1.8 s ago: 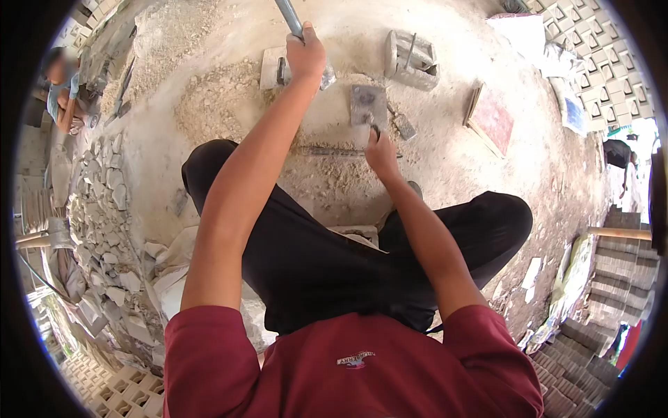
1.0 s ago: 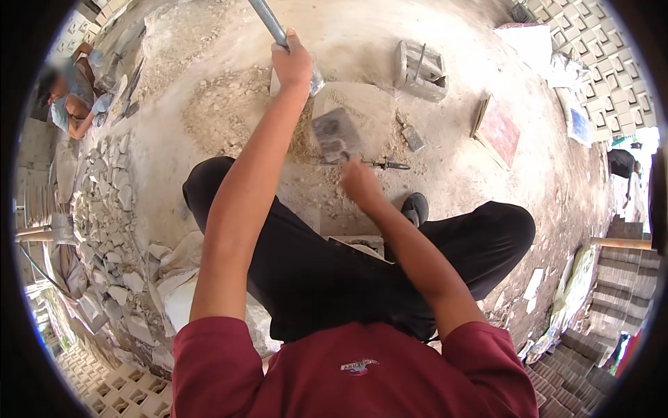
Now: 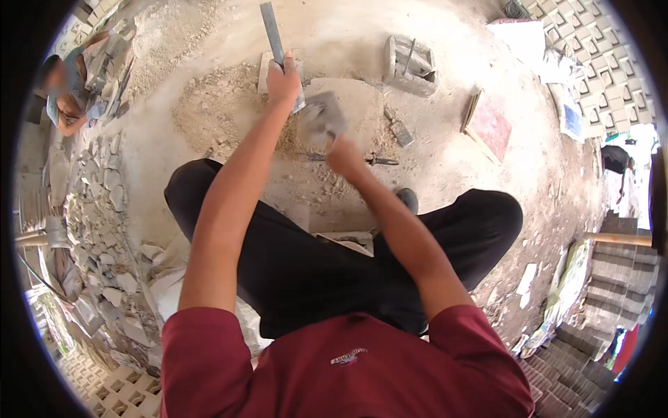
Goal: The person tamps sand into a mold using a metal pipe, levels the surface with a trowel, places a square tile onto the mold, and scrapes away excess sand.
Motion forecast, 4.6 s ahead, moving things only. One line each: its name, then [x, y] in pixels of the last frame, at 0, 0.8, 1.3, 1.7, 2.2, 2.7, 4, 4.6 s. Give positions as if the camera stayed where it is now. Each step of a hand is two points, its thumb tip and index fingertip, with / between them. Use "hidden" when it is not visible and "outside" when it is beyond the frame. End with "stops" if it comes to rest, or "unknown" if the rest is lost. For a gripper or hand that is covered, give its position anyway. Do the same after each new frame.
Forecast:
metal pipe tamper with block head: [281, 60] [270, 66] [290, 60] [278, 61] [258, 65] [272, 66] [382, 77] [396, 54]
square metal trowel with black handle: [324, 118] [364, 116] [371, 122] [324, 98] [313, 121] [320, 131] [422, 125] [422, 125]
left hand: [290, 53]/[289, 65] [274, 55]/[275, 69] [298, 49]/[297, 62] [288, 51]/[286, 64] [264, 58]/[262, 70] [281, 57]/[284, 68] [388, 85]/[379, 85] [329, 98]/[305, 87]
right hand: [329, 140]/[340, 143] [365, 135]/[375, 141] [371, 142]/[376, 150] [321, 112]/[324, 122] [313, 142]/[322, 144] [324, 149]/[334, 153] [409, 67]/[416, 61] [388, 34]/[391, 52]

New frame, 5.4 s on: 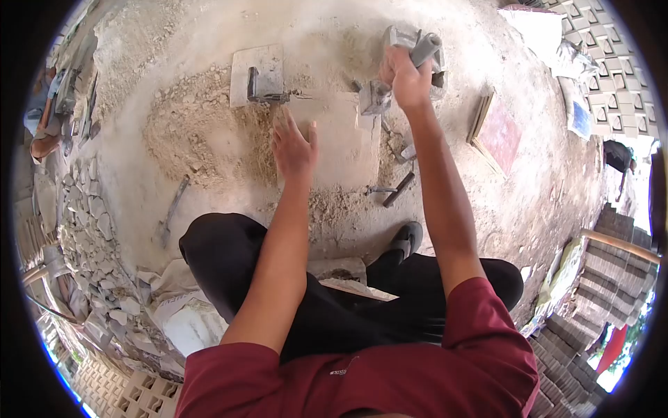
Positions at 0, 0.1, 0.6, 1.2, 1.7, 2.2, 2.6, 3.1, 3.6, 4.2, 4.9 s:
metal pipe tamper with block head: [401, 73] [385, 90] [384, 87] [400, 97] [400, 124] [391, 140] [388, 154] [397, 168] [374, 170] [405, 134] [385, 96]
right hand: [389, 59]/[393, 77] [377, 73]/[377, 91] [378, 68]/[377, 83] [391, 76]/[400, 96] [393, 101]/[401, 123] [385, 120]/[385, 140] [382, 128]/[384, 148] [386, 147]/[389, 167] [366, 153]/[371, 173] [396, 107]/[398, 128] [379, 71]/[380, 90]

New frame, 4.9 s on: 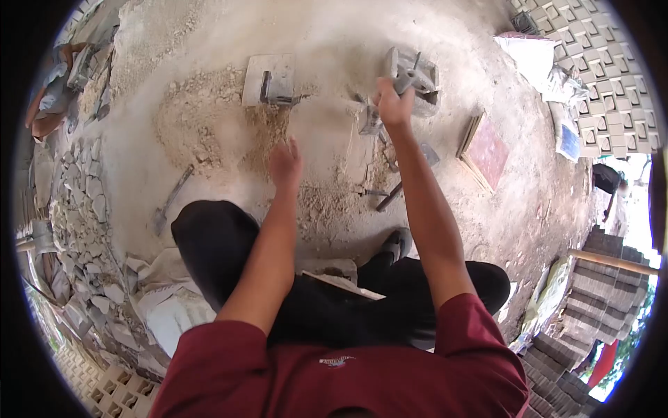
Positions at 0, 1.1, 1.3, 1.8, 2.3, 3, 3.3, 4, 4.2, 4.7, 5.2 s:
metal pipe tamper with block head: [387, 101] [381, 94] [371, 119] [379, 118] [391, 141] [386, 161] [379, 164] [373, 148] [358, 150] [374, 115] [380, 89]
right hand: [383, 80]/[384, 95] [375, 73]/[375, 86] [367, 97]/[367, 112] [376, 105]/[376, 122] [388, 121]/[386, 138] [384, 143]/[383, 161] [381, 140]/[381, 160] [374, 128]/[375, 146] [357, 135]/[355, 153] [371, 97]/[373, 111] [370, 78]/[366, 90]

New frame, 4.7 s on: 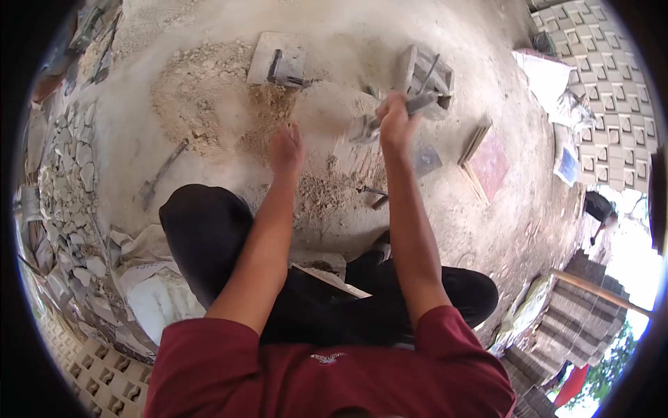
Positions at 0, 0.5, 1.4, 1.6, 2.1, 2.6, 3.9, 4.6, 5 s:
metal pipe tamper with block head: [392, 115] [400, 88] [372, 72] [376, 79] [353, 73] [347, 74] [330, 104] [326, 121] [314, 136]
left hand: [297, 129]/[286, 129] [293, 121]/[286, 128] [294, 123]/[288, 130] [295, 122]/[288, 127] [294, 125]/[287, 126] [289, 124]/[287, 124] [262, 116]/[289, 118] [260, 124]/[287, 124] [254, 130]/[282, 125]
right hand: [392, 96]/[392, 111] [392, 75]/[386, 86] [384, 51]/[384, 60] [354, 60]/[357, 69] [355, 46]/[357, 60] [337, 53]/[336, 66] [323, 79]/[327, 98] [317, 97]/[316, 117] [306, 115]/[302, 131]

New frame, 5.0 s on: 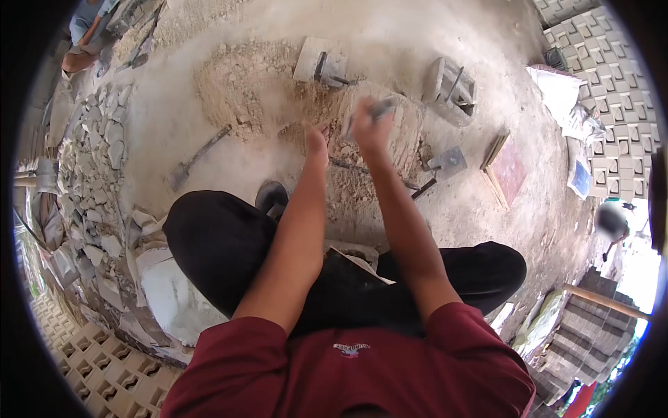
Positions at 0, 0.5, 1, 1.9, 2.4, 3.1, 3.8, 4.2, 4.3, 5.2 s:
metal pipe tamper with block head: [368, 118] [385, 125] [425, 122] [404, 80] [404, 98] [417, 111] [416, 106] [399, 108] [376, 98] [282, 122]
left hand: [304, 118]/[327, 119] [315, 116]/[327, 120] [335, 127]/[334, 146] [340, 115]/[335, 112] [338, 117]/[334, 112] [342, 121]/[330, 116] [340, 114]/[329, 103] [384, 127]/[378, 105] [376, 128]/[373, 112] [283, 126]/[274, 126]
right hand: [363, 99]/[358, 113] [379, 107]/[376, 120] [431, 100]/[426, 119] [398, 62]/[398, 76] [396, 73]/[396, 84] [421, 92]/[416, 107] [414, 85]/[421, 104] [398, 94]/[405, 104] [372, 94]/[380, 104] [400, 133]/[402, 137]

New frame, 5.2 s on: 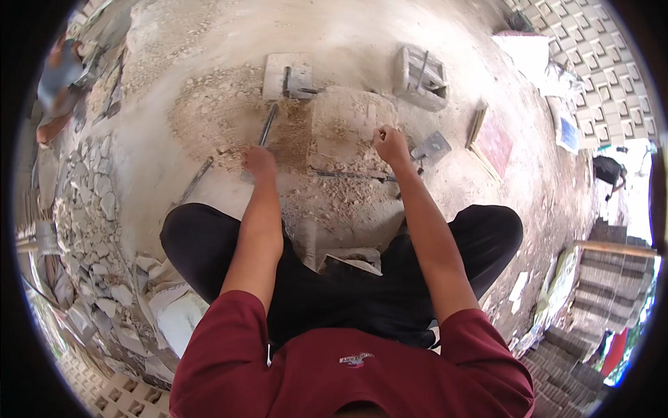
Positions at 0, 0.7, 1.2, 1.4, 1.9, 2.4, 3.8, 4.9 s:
square metal trowel with black handle: [430, 150] [431, 151] [365, 150] [362, 141] [358, 89] [395, 111] [336, 144] [442, 174]
left hand: [261, 148]/[253, 150] [342, 133]/[322, 117] [359, 144]/[348, 122] [360, 140]/[351, 117] [355, 84]/[347, 67] [329, 119]/[314, 105] [292, 116]/[288, 119] [430, 162]/[434, 150]
right hand: [375, 131]/[379, 135] [420, 162]/[421, 170] [376, 172]/[384, 174] [376, 161]/[384, 163] [375, 96]/[379, 99] [408, 123]/[410, 127] [343, 163]/[352, 168] [439, 186]/[440, 193]

